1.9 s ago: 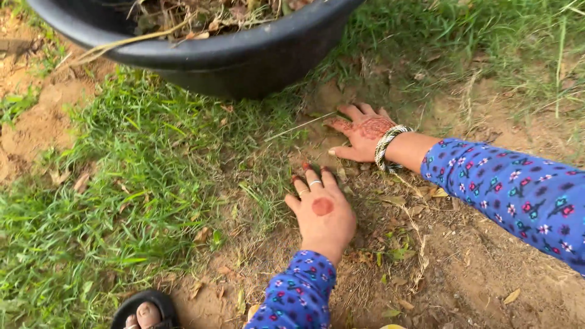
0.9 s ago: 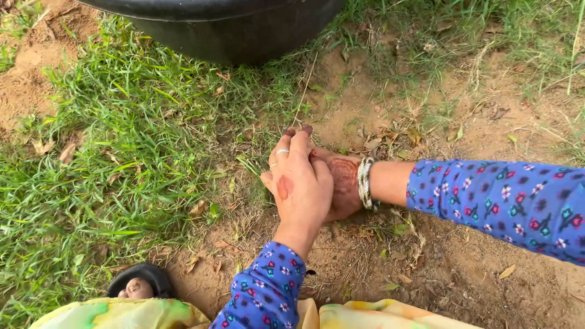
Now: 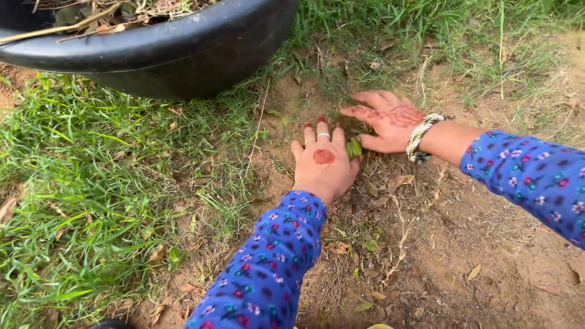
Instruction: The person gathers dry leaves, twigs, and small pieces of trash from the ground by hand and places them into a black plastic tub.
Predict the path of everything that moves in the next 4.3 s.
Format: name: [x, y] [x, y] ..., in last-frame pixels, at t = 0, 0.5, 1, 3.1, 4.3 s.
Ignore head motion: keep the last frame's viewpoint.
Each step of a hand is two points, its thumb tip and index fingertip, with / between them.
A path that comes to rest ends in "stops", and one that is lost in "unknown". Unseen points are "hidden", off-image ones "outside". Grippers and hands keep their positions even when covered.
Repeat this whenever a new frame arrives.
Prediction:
handful of dry leaves and twigs: [355, 146] [387, 183] [384, 202] outside hidden
small clump of brown leaf scraps: hidden hidden hidden [302, 218] [330, 232]
left hand: [356, 162]/[337, 128] [371, 210]/[371, 181] [373, 223]/[371, 193] unknown
right hand: [362, 143]/[343, 111] [395, 205]/[379, 174] [392, 207]/[377, 184] outside [362, 280]/[359, 266]

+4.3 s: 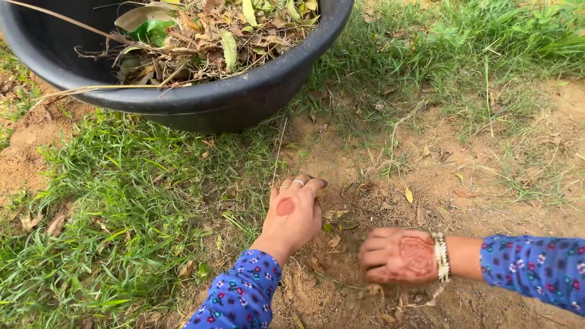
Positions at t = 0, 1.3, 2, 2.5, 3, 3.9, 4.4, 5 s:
small clump of brown leaf scraps: [346, 239] [389, 227] [397, 235] [364, 192] [367, 199] [349, 98] outside hidden
left hand: [313, 206]/[321, 183] [383, 246]/[374, 211] [376, 237]/[379, 223] [355, 205]/[353, 184] [350, 207]/[355, 193] [326, 111]/[335, 90] outside [322, 73]/[294, 54]
right hand: [375, 285]/[371, 273] [409, 225]/[383, 204] [406, 249]/[395, 222] [373, 201]/[363, 182] [375, 202]/[371, 192] [354, 102]/[349, 94] outside [334, 146]/[331, 141]

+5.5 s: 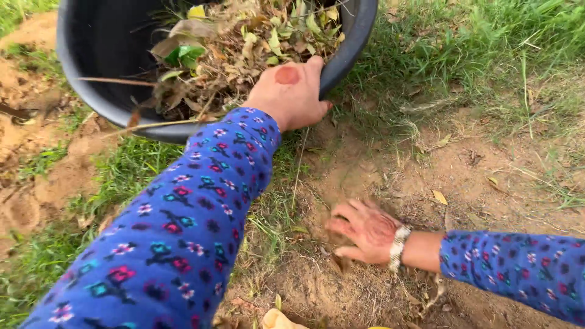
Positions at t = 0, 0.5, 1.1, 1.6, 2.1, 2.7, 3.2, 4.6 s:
black plastic tub: [210, 53] [198, 29] [196, 39] [203, 43] [200, 43] [196, 41] [191, 42] [194, 53]
bunch of yellow-green leaves: [344, 251] [392, 218] [390, 205] [390, 213] [390, 213] [389, 199] [390, 199] [289, 222]
left hand: [327, 106]/[310, 74] [318, 105]/[309, 70] [343, 94]/[354, 68] [339, 97]/[340, 84] [341, 96]/[341, 85] [338, 99]/[339, 85] [335, 101]/[336, 87] [331, 102]/[329, 93]
right hand: [336, 251]/[329, 220] [402, 210]/[397, 203] [407, 214]/[402, 205] [418, 238]/[409, 206] [436, 270]/[438, 264] [378, 195]/[387, 164] [387, 206]/[378, 201] [294, 232]/[289, 216]

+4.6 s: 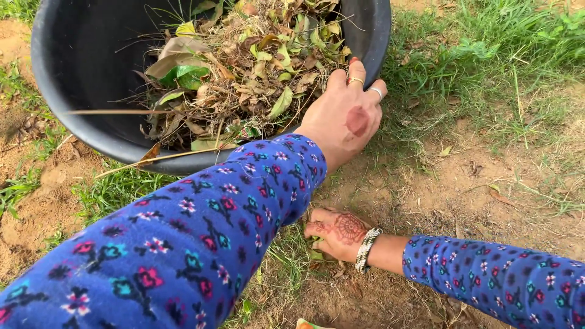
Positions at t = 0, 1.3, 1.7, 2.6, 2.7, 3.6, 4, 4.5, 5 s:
black plastic tub: [208, 69] [211, 68] [210, 69] [208, 67] [209, 66] [203, 67] [187, 67] [190, 64] [200, 62]
bunch of yellow-green leaves: [315, 243] [358, 229] [314, 258] [349, 262] [353, 261] [396, 163] outside [276, 62] [276, 62]
left hand: [364, 120]/[358, 110] [367, 119]/[357, 110] [361, 122]/[357, 109] [367, 120]/[358, 112] [365, 120]/[358, 112] [357, 111]/[381, 62] [357, 103]/[357, 67] [359, 109]/[368, 83] [353, 108]/[375, 54]
right hand: [316, 251]/[309, 234] [356, 239]/[355, 234] [323, 271]/[316, 264] [354, 266]/[347, 258] [355, 262]/[350, 257] [380, 171]/[376, 166] outside [355, 98]/[354, 89] [367, 266]/[370, 254]

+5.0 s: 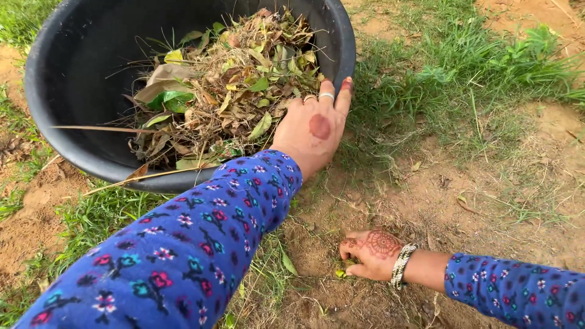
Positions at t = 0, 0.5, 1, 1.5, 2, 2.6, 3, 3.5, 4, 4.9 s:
black plastic tub: [188, 87] [191, 85] [193, 84] [191, 78] [197, 83] [198, 84] [198, 84] [192, 78] [190, 81] [208, 74]
small yellow-green leaf scrap: [341, 272] [340, 272] [371, 225] [376, 77] hidden hidden hidden hidden hidden hidden
long narrow green leaf: [289, 263] [289, 263] [289, 263] [289, 263] [289, 263] [290, 265] [355, 162] hidden hidden hidden
left hand: [326, 124]/[342, 78] [326, 124]/[342, 78] [326, 126]/[342, 78] [328, 126]/[341, 81] [333, 140]/[344, 85] [330, 125]/[341, 78] [328, 127]/[339, 78] [329, 131]/[336, 110] stops
right hand: [348, 271]/[351, 259] [343, 276]/[343, 273] [371, 227]/[373, 225] [377, 81]/[377, 77] [354, 108]/[355, 102] [298, 265]/[288, 259] [350, 163]/[349, 159] [319, 59]/[311, 35] [390, 180]/[395, 161] [417, 197]/[413, 189]

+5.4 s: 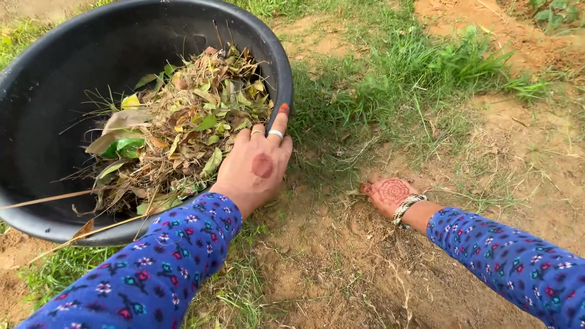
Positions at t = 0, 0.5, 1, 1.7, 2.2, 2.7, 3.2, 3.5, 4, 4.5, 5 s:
black plastic tub: [139, 121] [135, 123] [130, 119] [135, 128] [132, 126] [130, 122] [126, 121] [122, 123] [123, 119] [119, 125] [117, 126]
tuft of dry grass and twigs: [360, 194] [406, 205] [345, 224] [394, 230] [371, 237] [356, 161] [327, 201] [353, 219] [306, 107] [175, 106] [175, 106]
right hand: [373, 196]/[372, 187] [413, 212]/[416, 213] [351, 228]/[353, 228] [400, 234]/[408, 235] [376, 246]/[391, 244] [362, 170]/[368, 168] [332, 208]/[327, 199] [363, 222]/[356, 213] [308, 117]/[305, 113] [237, 134]/[227, 110] [365, 184]/[364, 160]

